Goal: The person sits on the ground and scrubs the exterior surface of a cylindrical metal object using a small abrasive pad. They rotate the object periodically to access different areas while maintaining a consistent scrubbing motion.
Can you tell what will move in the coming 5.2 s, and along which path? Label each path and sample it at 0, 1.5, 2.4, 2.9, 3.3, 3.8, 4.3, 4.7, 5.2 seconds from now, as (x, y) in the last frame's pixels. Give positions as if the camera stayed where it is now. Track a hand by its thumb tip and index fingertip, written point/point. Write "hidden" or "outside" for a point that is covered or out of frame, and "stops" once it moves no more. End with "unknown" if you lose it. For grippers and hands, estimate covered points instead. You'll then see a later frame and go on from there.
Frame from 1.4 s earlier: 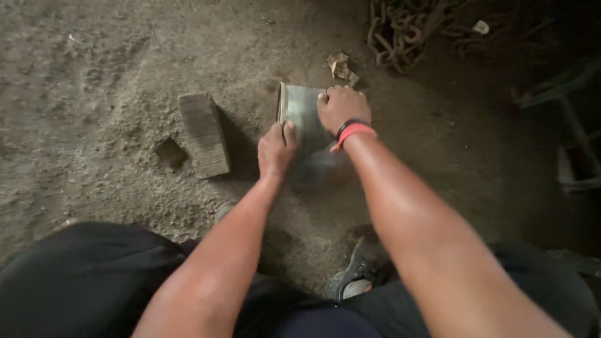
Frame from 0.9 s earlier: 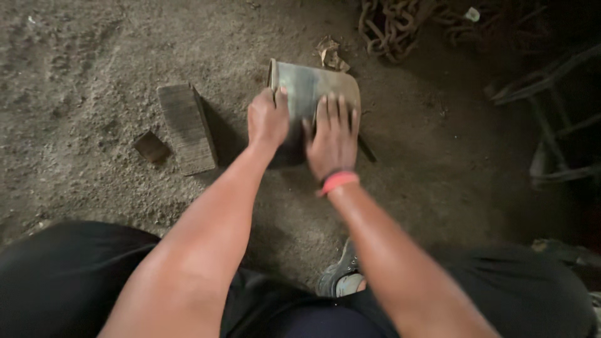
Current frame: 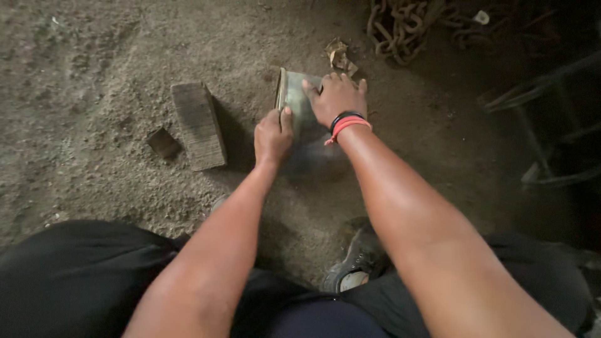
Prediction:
cylindrical metal pot: (317, 125) (319, 118) (322, 108) (322, 111) (318, 123) (319, 111) (321, 108) (320, 121) (325, 104)
left hand: (288, 105)/(283, 117) (289, 96)/(287, 108) (292, 83)/(289, 96) (293, 83)/(291, 94) (291, 104)/(285, 115) (292, 89)/(288, 100) (295, 77)/(290, 90) (291, 101)/(285, 111) (300, 68)/(293, 82)
right hand: (306, 87)/(326, 88) (306, 95)/(330, 78) (310, 133)/(332, 104) (312, 123)/(334, 92) (307, 81)/(331, 85) (304, 123)/(338, 94) (308, 161)/(332, 130) (326, 85)/(332, 86) (319, 162)/(330, 139)

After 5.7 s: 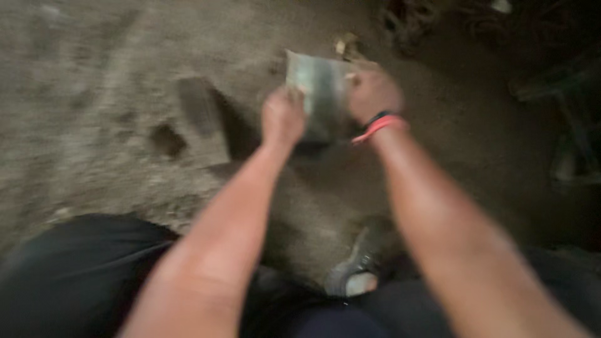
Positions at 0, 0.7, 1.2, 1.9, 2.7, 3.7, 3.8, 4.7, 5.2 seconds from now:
left hand: (303, 87)/(297, 95) (302, 74)/(296, 85) (305, 61)/(299, 75) (304, 66)/(299, 82) (298, 68)/(296, 92) (288, 76)/(303, 90) (285, 79)/(302, 91) (291, 70)/(303, 86) (287, 75)/(304, 91)
right hand: (351, 77)/(355, 77) (336, 87)/(349, 64) (326, 140)/(341, 112) (335, 104)/(352, 80) (319, 133)/(330, 106) (303, 89)/(304, 65) (300, 67)/(294, 51) (302, 119)/(300, 87) (305, 66)/(305, 53)

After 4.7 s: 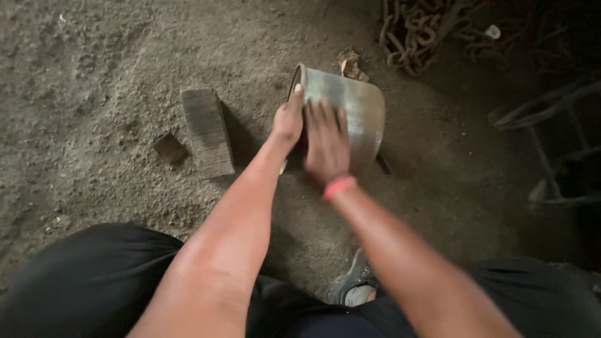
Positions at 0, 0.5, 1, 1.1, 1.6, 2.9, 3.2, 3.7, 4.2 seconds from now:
cylindrical metal pot: (335, 122) (333, 128) (336, 122) (333, 124) (334, 122) (332, 149) (332, 130) stops
left hand: (298, 89)/(308, 103) (294, 94)/(309, 109) (298, 85)/(308, 103) (294, 92)/(309, 106) (298, 85)/(309, 103) (288, 143)/(288, 162) (292, 108)/(297, 126) (293, 110)/(298, 133) (291, 104)/(299, 123)
right hand: (310, 137)/(308, 107) (313, 87)/(313, 74) (302, 160)/(313, 132) (312, 112)/(317, 87) (303, 169)/(305, 138) (300, 96)/(303, 100) (308, 159)/(304, 124) (306, 124)/(306, 101) (303, 93)/(302, 80)

